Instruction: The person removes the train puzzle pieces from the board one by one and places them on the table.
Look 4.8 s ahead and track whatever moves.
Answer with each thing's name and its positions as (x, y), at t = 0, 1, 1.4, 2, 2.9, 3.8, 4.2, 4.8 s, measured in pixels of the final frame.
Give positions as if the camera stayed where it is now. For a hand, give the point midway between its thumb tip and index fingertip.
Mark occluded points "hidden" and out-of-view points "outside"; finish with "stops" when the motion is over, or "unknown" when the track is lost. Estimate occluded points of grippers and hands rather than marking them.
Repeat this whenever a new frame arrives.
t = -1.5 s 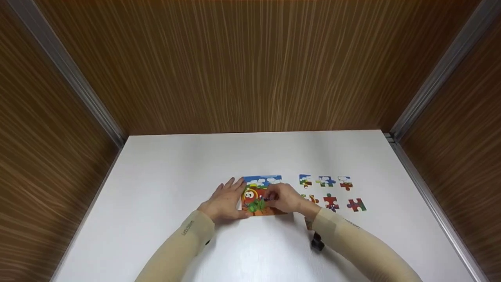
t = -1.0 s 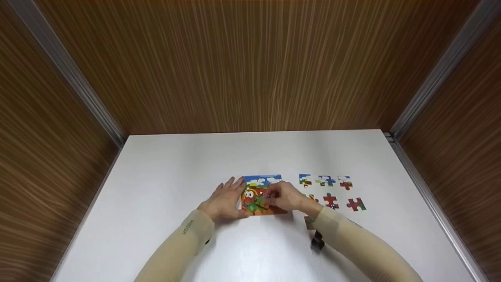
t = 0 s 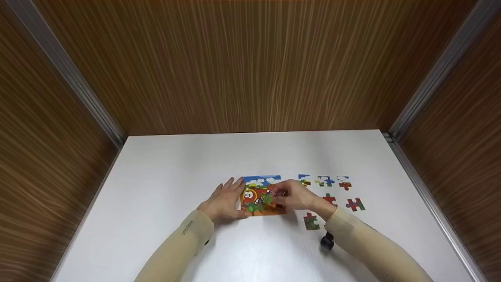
green and orange cactus puzzle piece: (270, 201) (284, 198) (295, 196) (310, 200) (331, 215) (334, 223) stops
right hand: (276, 198) (292, 196) (301, 194) (319, 196) (338, 208) (340, 215) stops

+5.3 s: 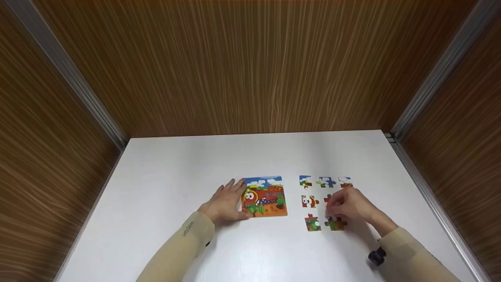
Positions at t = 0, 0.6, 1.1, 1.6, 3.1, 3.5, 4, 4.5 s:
right hand: (331, 208) (308, 201) (291, 198) (283, 199) (281, 202) (280, 199) (283, 199) (291, 199)

